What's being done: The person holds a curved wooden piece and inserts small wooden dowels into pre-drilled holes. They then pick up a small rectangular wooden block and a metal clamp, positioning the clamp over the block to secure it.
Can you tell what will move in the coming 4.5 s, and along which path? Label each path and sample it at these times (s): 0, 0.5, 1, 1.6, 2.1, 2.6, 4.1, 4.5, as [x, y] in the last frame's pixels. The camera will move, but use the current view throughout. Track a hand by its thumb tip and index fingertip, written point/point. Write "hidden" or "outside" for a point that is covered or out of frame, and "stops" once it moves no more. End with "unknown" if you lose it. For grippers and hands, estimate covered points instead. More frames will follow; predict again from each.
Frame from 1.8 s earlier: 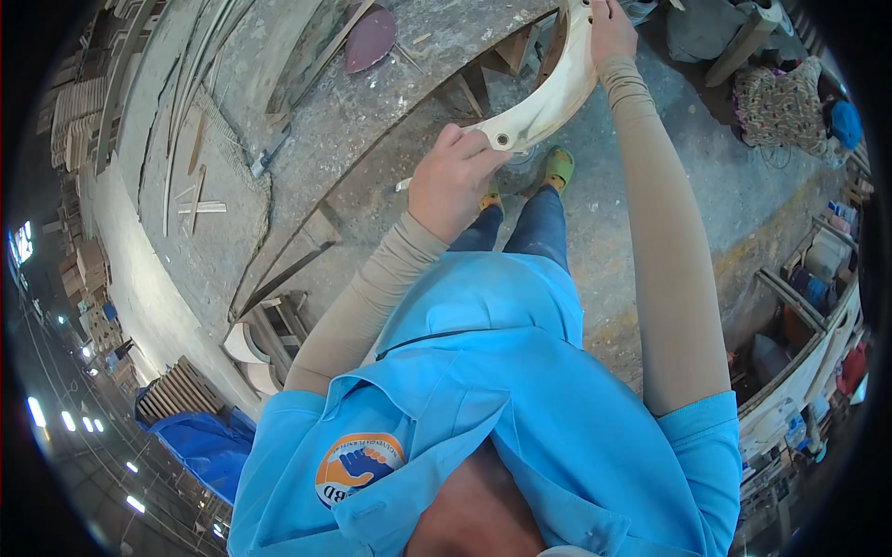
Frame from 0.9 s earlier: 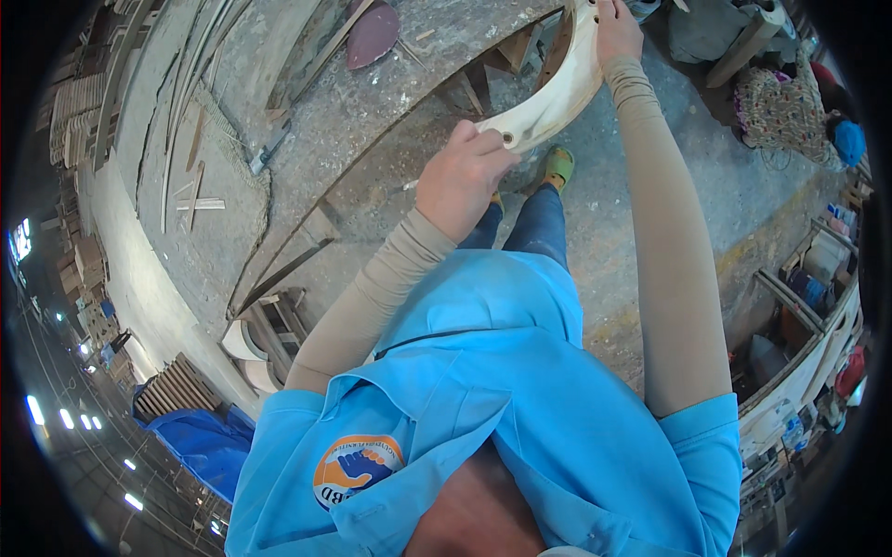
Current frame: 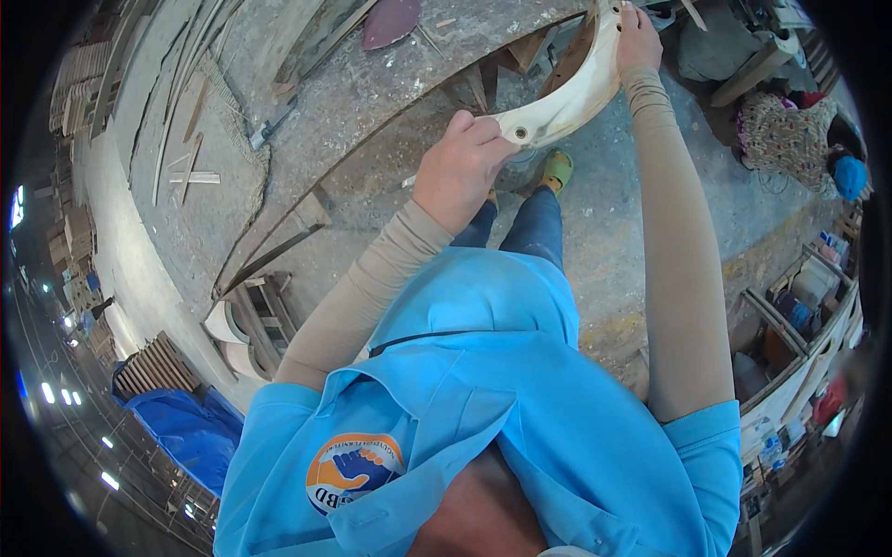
curved wooden piece with drilled holes: [584, 92] [578, 91] [580, 93] [585, 97] [586, 97] [583, 96] [603, 97] [583, 85]
slim metal knife with pale handle: [413, 181] [405, 169] [402, 175] [411, 168] [396, 178] [389, 169] hidden [460, 258]
left hand: [503, 162]/[516, 149] [496, 159]/[512, 144] [494, 165]/[508, 153] [498, 160]/[511, 145] [487, 165]/[503, 149] [479, 163]/[494, 145] [483, 179]/[483, 152] [502, 193]/[497, 165]
right hand: [630, 8]/[627, 7] [631, 7]/[629, 7] [631, 8]/[630, 8] [630, 4]/[629, 3] [631, 4]/[630, 6] [632, 4]/[631, 6] [635, 24]/[636, 14] [615, 17]/[618, 8]

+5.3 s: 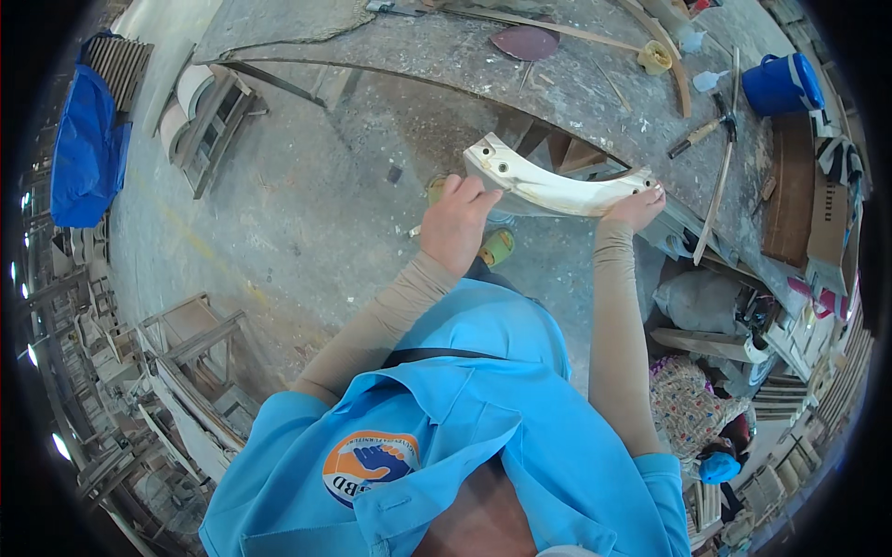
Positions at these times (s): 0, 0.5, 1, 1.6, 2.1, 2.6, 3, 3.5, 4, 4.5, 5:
slim metal knife with pale handle: [417, 230] [408, 230] [405, 224] [397, 219] [390, 188] [390, 205] [405, 206] [402, 234] [423, 234] [414, 220] [431, 230]
left hand: [481, 206]/[493, 192] [476, 202]/[487, 191] [476, 199]/[485, 189] [471, 200]/[484, 191] [468, 197]/[483, 189] [466, 199]/[479, 188] [476, 202]/[492, 190] [479, 215]/[496, 199] [492, 220]/[507, 205] [487, 202]/[500, 188] [506, 214]/[517, 203]

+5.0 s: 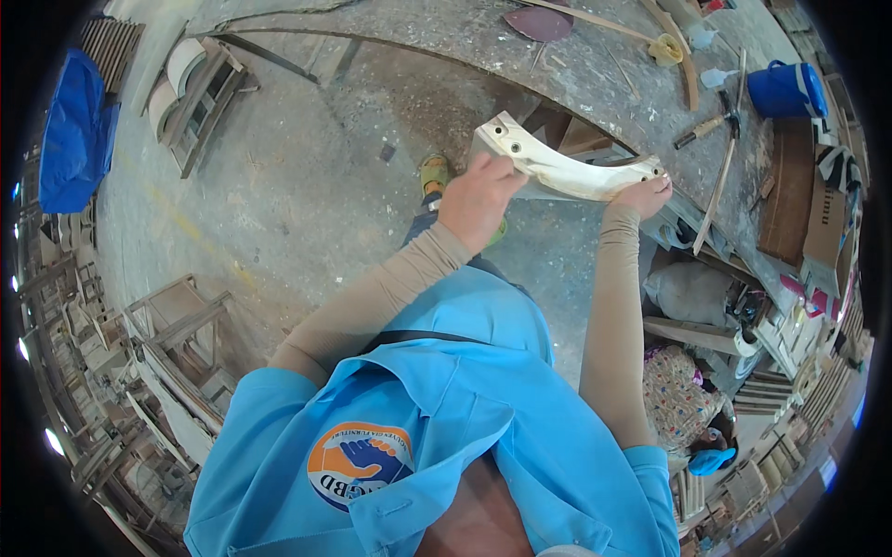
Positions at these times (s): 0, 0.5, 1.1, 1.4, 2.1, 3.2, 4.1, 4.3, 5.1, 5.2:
curved wooden piece with drilled holes: [571, 177] [568, 178] [571, 193] [572, 199] [573, 198] [575, 193] [572, 173] stops
slim metal knife with pale handle: [435, 206] [413, 154] [388, 93] [402, 75] [416, 56] [480, 81] [383, 114] [385, 125] [398, 148] [401, 150]
left hand: [513, 192]/[525, 182] [498, 196]/[513, 189] [453, 127]/[471, 122] [452, 126]/[469, 126] [457, 111]/[478, 113] [458, 85]/[475, 80] [461, 111]/[473, 100] [461, 113]/[473, 102] [478, 131]/[483, 126] [482, 134]/[486, 129]
right hand: [670, 178]/[663, 173] [667, 181]/[664, 177] [670, 189]/[668, 188] [668, 190]/[667, 191] [670, 194]/[670, 196] [671, 195]/[672, 197] [670, 188]/[666, 181] stops

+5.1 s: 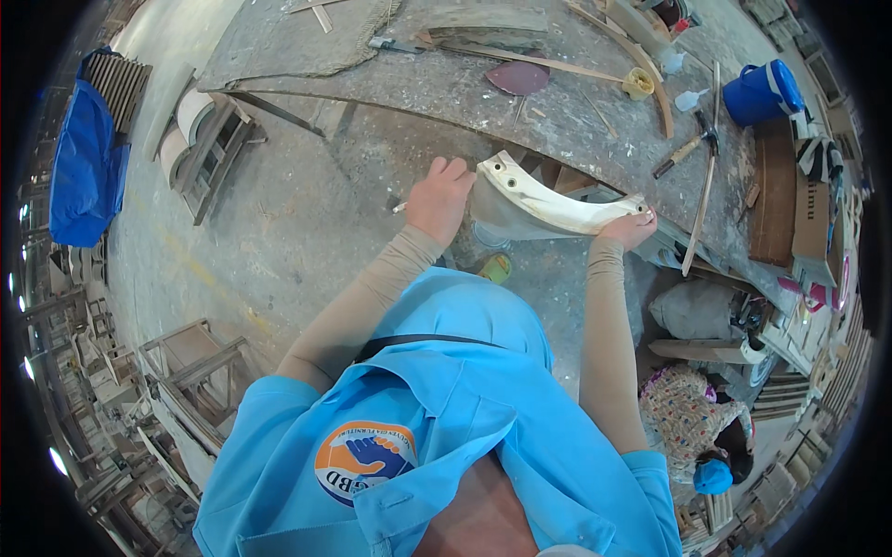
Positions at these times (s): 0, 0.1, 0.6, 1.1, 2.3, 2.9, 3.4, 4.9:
slim metal knife with pale handle: [401, 207] [404, 209] [405, 209] [388, 204] [399, 213] [395, 149] [480, 161] [422, 127]
left hand: [470, 188]/[474, 183] [473, 190]/[477, 185] [466, 180]/[471, 165] [458, 179]/[465, 166] [465, 188]/[474, 179] [456, 176]/[475, 171] [474, 163]/[483, 161] [483, 168]/[480, 165]

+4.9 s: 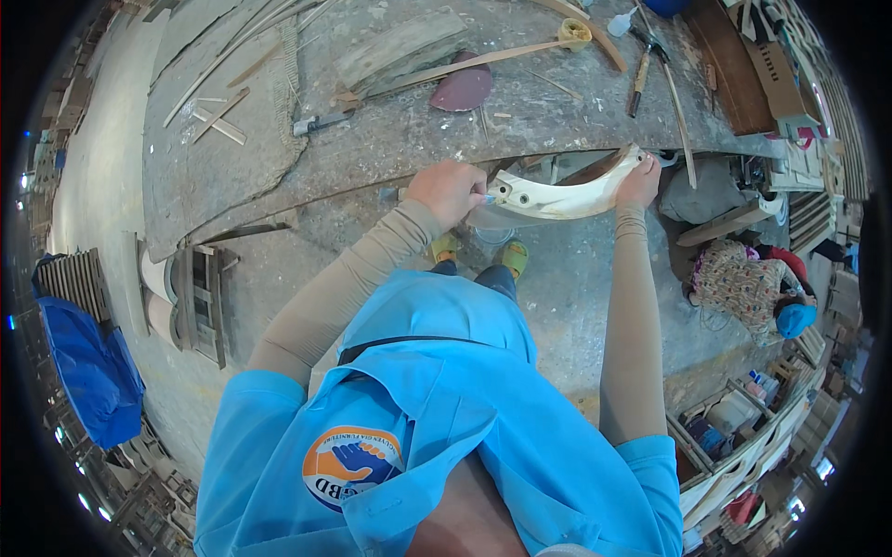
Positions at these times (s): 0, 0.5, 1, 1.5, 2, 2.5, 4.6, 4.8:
slim metal knife with pale handle: [401, 194] [393, 185] [469, 188] [395, 197] [390, 217] [383, 211] [523, 25] [523, 25]
left hand: [482, 202]/[476, 199] [474, 196]/[467, 191] [463, 192]/[458, 188] [481, 201]/[476, 194] [475, 204]/[471, 198] [458, 191]/[452, 187] [480, 185]/[471, 176] [493, 182]/[486, 173]
right hand: [651, 156]/[647, 153] [649, 155]/[646, 152] [649, 155]/[645, 152] [649, 154]/[647, 152] [650, 156]/[647, 153] [648, 154]/[645, 152] [577, 184]/[566, 161] [561, 193]/[553, 172]

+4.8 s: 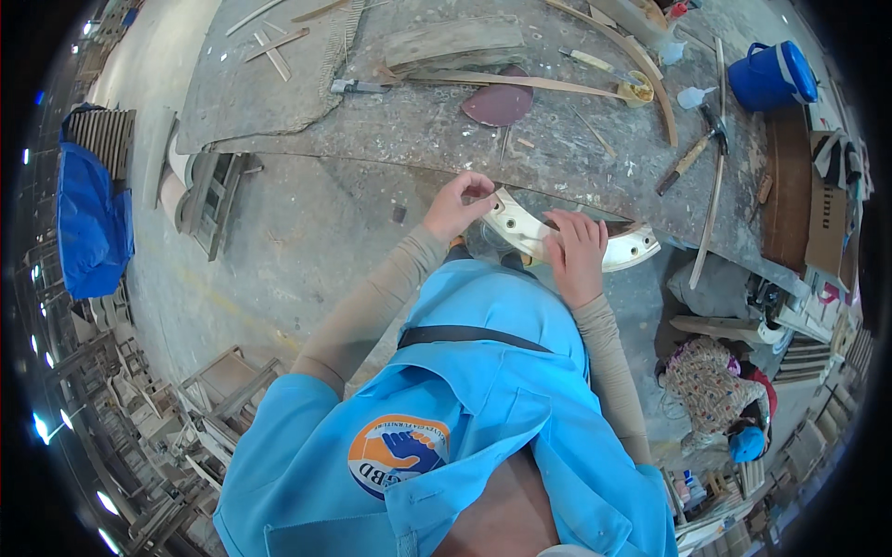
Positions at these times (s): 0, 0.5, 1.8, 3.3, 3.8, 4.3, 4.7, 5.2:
curved wooden piece with drilled holes: [555, 248] [551, 244] [578, 253] [581, 251] [572, 252] stops
small rectangular wooden strip: [764, 189] [764, 189] [758, 192] [569, 179] [540, 178] [530, 184] stops
left hand: [493, 201]/[490, 190] [499, 203]/[500, 191] [492, 201]/[494, 188] [477, 221]/[483, 197] stops
right hand: [550, 239]/[552, 216] [553, 234]/[554, 215] [742, 202]/[744, 209] [533, 199]/[539, 188] [516, 195]/[522, 186] [512, 198]/[514, 189] stops

